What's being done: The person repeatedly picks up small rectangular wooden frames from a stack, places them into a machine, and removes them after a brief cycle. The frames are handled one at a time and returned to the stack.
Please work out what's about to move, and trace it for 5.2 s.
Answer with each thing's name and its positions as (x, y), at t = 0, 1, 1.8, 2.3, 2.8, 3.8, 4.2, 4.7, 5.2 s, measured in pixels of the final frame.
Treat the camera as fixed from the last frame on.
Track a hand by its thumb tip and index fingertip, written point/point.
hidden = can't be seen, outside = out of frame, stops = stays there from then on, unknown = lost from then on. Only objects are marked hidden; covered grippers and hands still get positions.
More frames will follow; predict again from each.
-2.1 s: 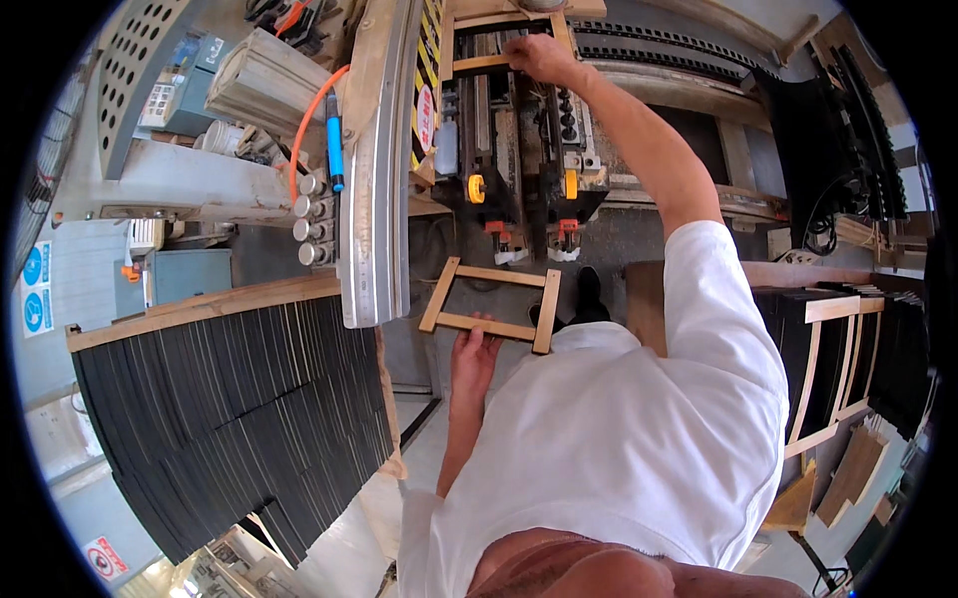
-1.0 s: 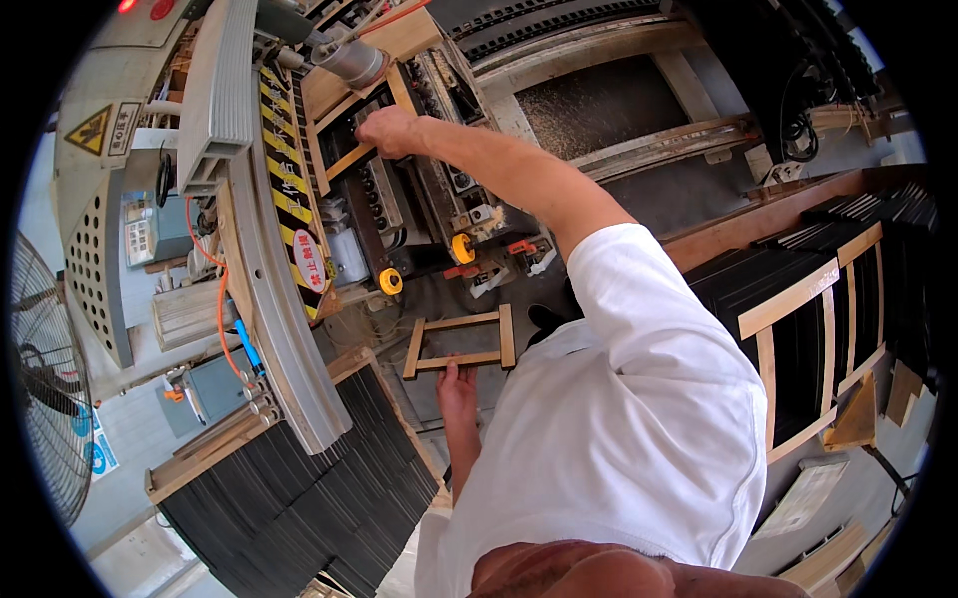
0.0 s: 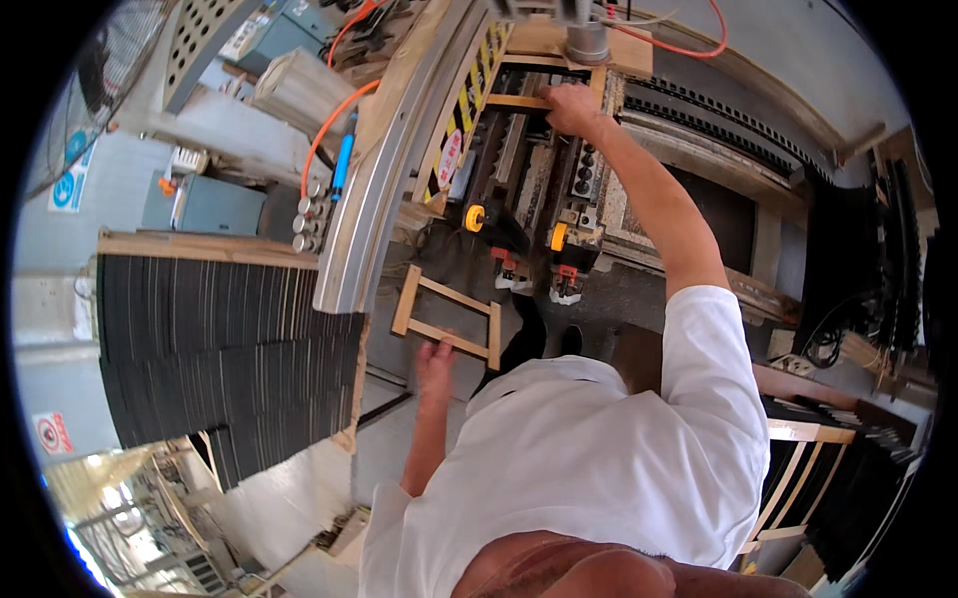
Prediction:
small rectangular wooden frame: (449, 317) (203, 511) (200, 458) stops
small rectangular wooden frame: (539, 84) hidden (528, 100) (528, 100) (528, 100) (545, 161) (530, 158) (506, 270) (473, 299)
small rectangular wooden frame: (778, 481) (778, 481) (778, 481) (778, 481) (756, 475) (558, 151) (540, 148) (537, 97) (532, 86)
left hand: (446, 340)/(443, 330) (213, 530)/(210, 516) (188, 474)/(187, 469) (377, 376)/(387, 364) (518, 212)/(526, 212) (546, 189)/(551, 180) (534, 190)/(537, 178) (491, 311)/(490, 289) (462, 333)/(461, 313)
right hand: (555, 112)/(552, 103) (400, 364)/(396, 357) (435, 387)/(432, 375) (551, 474)/(551, 457) (716, 500)/(736, 498) (580, 192)/(575, 179) (565, 187)/(565, 171) (557, 126)/(549, 117) (549, 112)/(545, 102)

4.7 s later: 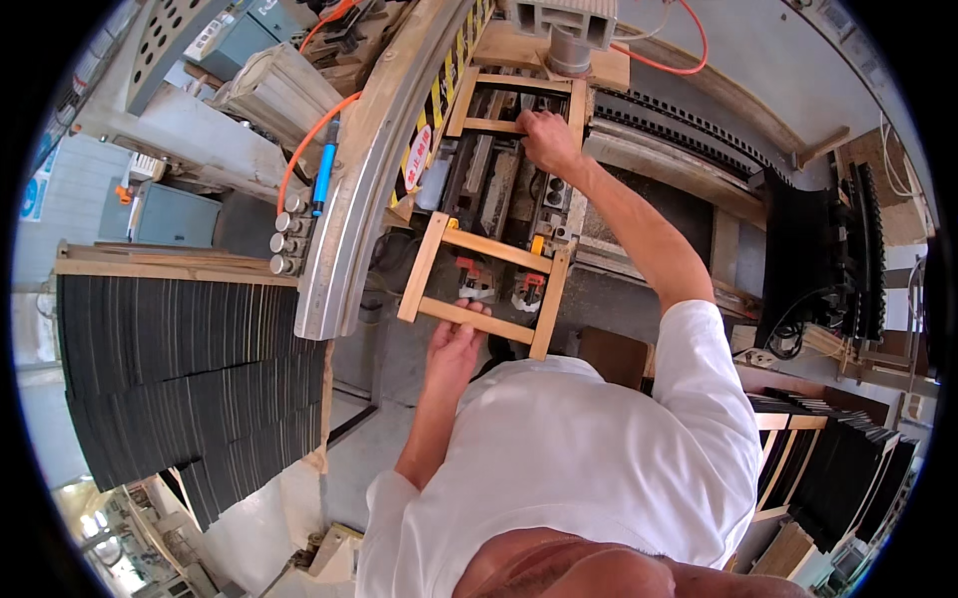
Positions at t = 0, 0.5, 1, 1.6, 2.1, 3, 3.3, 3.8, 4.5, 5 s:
small rectangular wooden frame: (485, 284) (448, 316) (423, 326) (445, 333) (435, 337) (193, 573) (176, 508) (174, 496) stops
small rectangular wooden frame: (760, 463) (760, 463) (760, 463) (760, 463) (760, 463) (760, 463) (760, 463) (760, 463) (738, 455) (761, 448)
left hand: (468, 325)/(466, 302) (438, 348)/(436, 328) (413, 350)/(411, 334) (428, 353)/(424, 339) (427, 356)/(421, 343) (199, 573)/(189, 556) (172, 498)/(177, 489) (185, 502)/(186, 493) (443, 349)/(446, 345) (512, 210)/(514, 207)
right hand: (531, 136)/(524, 127) (523, 121)/(519, 111) (522, 123)/(521, 109) (519, 122)/(513, 108) (524, 123)/(519, 109) (481, 117)/(486, 107) (407, 288)/(405, 280) (441, 362)/(437, 352) (702, 483)/(723, 478) (736, 483)/(751, 477)

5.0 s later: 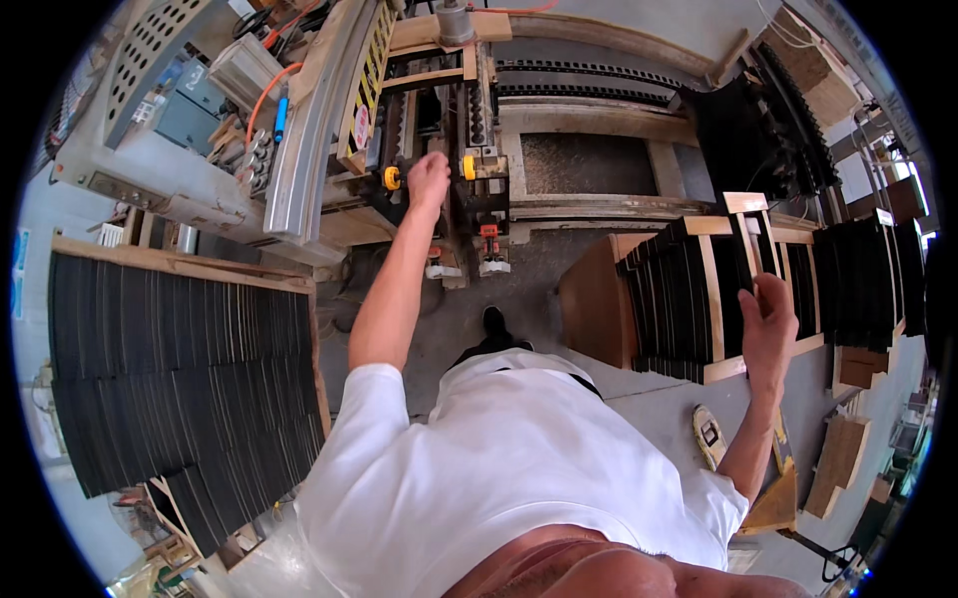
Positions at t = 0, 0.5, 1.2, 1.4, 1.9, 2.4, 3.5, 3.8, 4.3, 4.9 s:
small rectangular wooden frame: (424, 66) (424, 69) (430, 109) (430, 110) (445, 201) (442, 227) (415, 281) (417, 281) (386, 300) (246, 510)
small rectangular wooden frame: (757, 269) (697, 132) (448, 100) (442, 96) (432, 74) (421, 71) (421, 71) (420, 71) (425, 64) (427, 65)
left hand: (442, 154)/(444, 155) (428, 79)/(428, 90) (432, 137)/(432, 124) (422, 133)/(422, 126) (439, 244)/(431, 229) (432, 266)/(427, 251) (404, 305)/(402, 296) (407, 303)/(403, 296) (388, 320)/(380, 311) (253, 557)/(243, 540)
right hand: (748, 293)/(758, 281) (695, 191)/(700, 165) (452, 132)/(448, 119) (450, 126)/(444, 112) (441, 97)/(434, 89) (428, 90)/(419, 86) (427, 90)/(419, 80) (422, 93)/(418, 80) (429, 88)/(419, 75) (429, 83)/(421, 67)

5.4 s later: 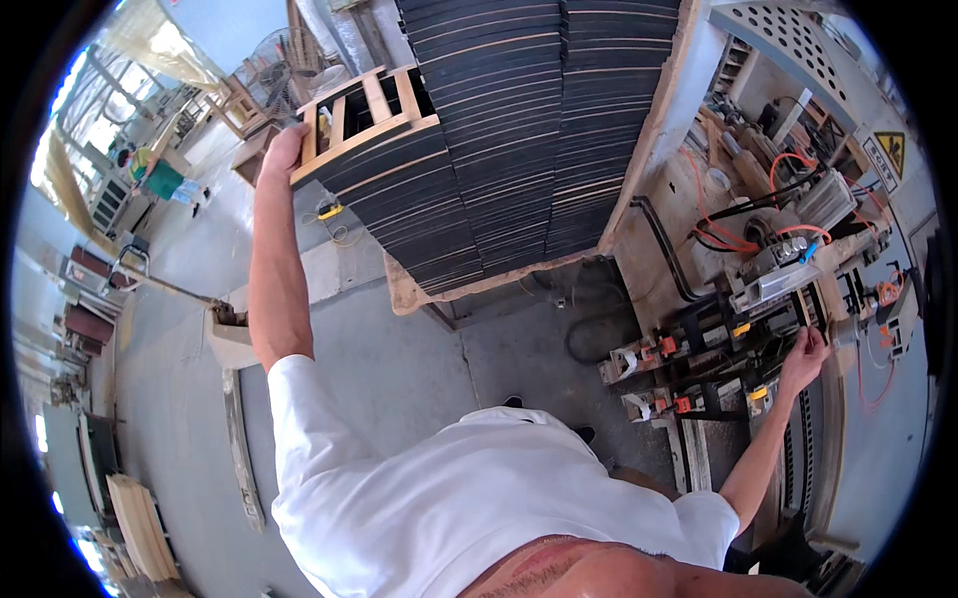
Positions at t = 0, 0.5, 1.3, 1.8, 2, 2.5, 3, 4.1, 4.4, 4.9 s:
small rectangular wooden frame: (353, 120) (383, 114) stops
small rectangular wooden frame: (810, 308) (810, 308) (810, 308) (810, 308) (810, 308) (798, 326) (787, 348) (693, 360) (671, 351) (660, 355)
small rectangular wooden frame: outside outside outside outside (786, 564) (824, 412) (791, 350) (809, 318) stops
left hand: (307, 124)/(321, 129) (273, 110)/(259, 96) (669, 393)/(668, 392) (776, 338)/(769, 341) (797, 320)/(783, 326) (782, 328)/(776, 335) (769, 354)/(773, 351) (661, 360)/(665, 353) (642, 347)/(645, 342) (637, 352)/(637, 347)
right hand: (806, 330)/(811, 328) (786, 391)/(798, 383) outside outside (763, 582)/(779, 577) (810, 437)/(818, 430) (777, 376)/(786, 369) (800, 338)/(802, 331) (799, 340)/(807, 328) (797, 336)/(804, 317)

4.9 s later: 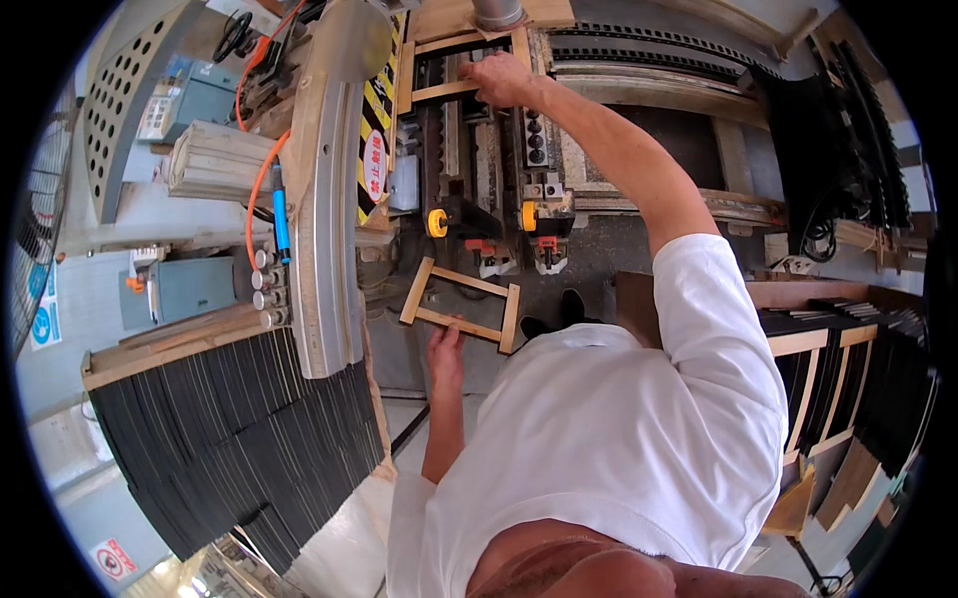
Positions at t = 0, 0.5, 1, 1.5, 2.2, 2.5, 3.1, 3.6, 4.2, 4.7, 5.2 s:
small rectangular wooden frame: (461, 303) (466, 315) (432, 351) (287, 565) (235, 513) (236, 544) stops
small rectangular wooden frame: (461, 69) (463, 63) (465, 58) (459, 48) (469, 74) stops
left hand: (453, 326)/(452, 316) (468, 334)/(468, 325) (435, 371)/(432, 356) (299, 593)/(290, 579) (233, 540)/(234, 529) (265, 555)/(248, 560) (264, 551)/(256, 552) (263, 549)/(257, 551) (263, 550)/(252, 557) (427, 351)/(429, 334) (458, 80)/(466, 91)
right hand: (487, 90)/(465, 73) (487, 91)/(467, 71) (496, 84)/(475, 62) (479, 66)/(476, 43) (416, 279)/(411, 267) (425, 297)/(418, 281) (440, 318)/(432, 308) (489, 324)/(476, 310) (526, 345)/(501, 326) (778, 389)/(797, 370) (767, 436)/(780, 428)

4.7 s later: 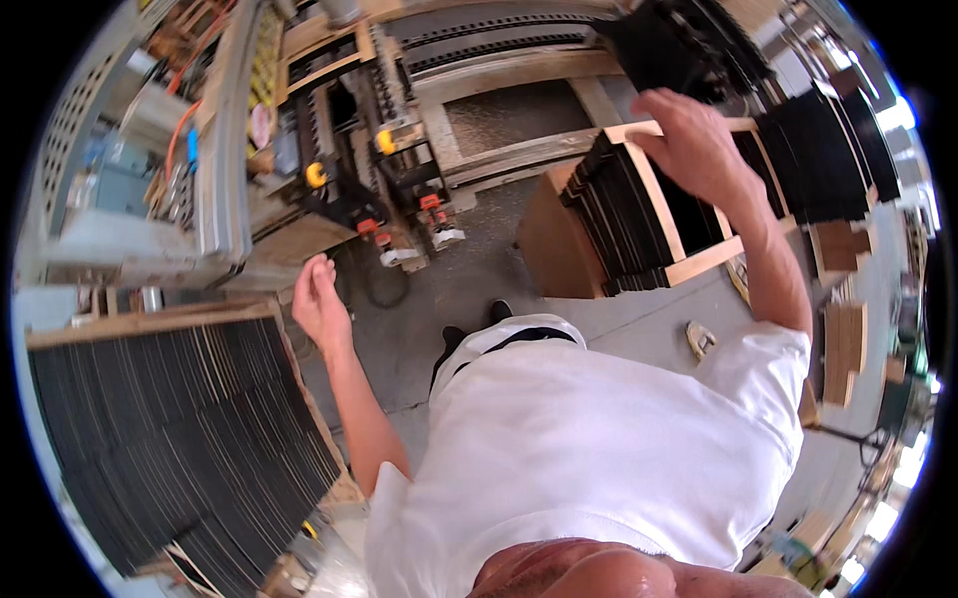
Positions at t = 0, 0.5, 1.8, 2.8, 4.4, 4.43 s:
small rectangular wooden frame: (323, 58) (323, 58) (345, 149) (345, 301) (298, 319) (287, 326)
small rectangular wooden frame: (677, 197) (678, 165) (333, 71) (326, 59) stops
left hand: (318, 267)/(320, 257) (322, 75)/(332, 89) (354, 198)/(351, 187) (353, 326)/(352, 321) (323, 354)/(318, 342) (314, 367)/(309, 355)
right hand: (638, 133)/(644, 111) (682, 213)/(690, 198) (356, 89)/(347, 82) (346, 75)/(336, 67) stops

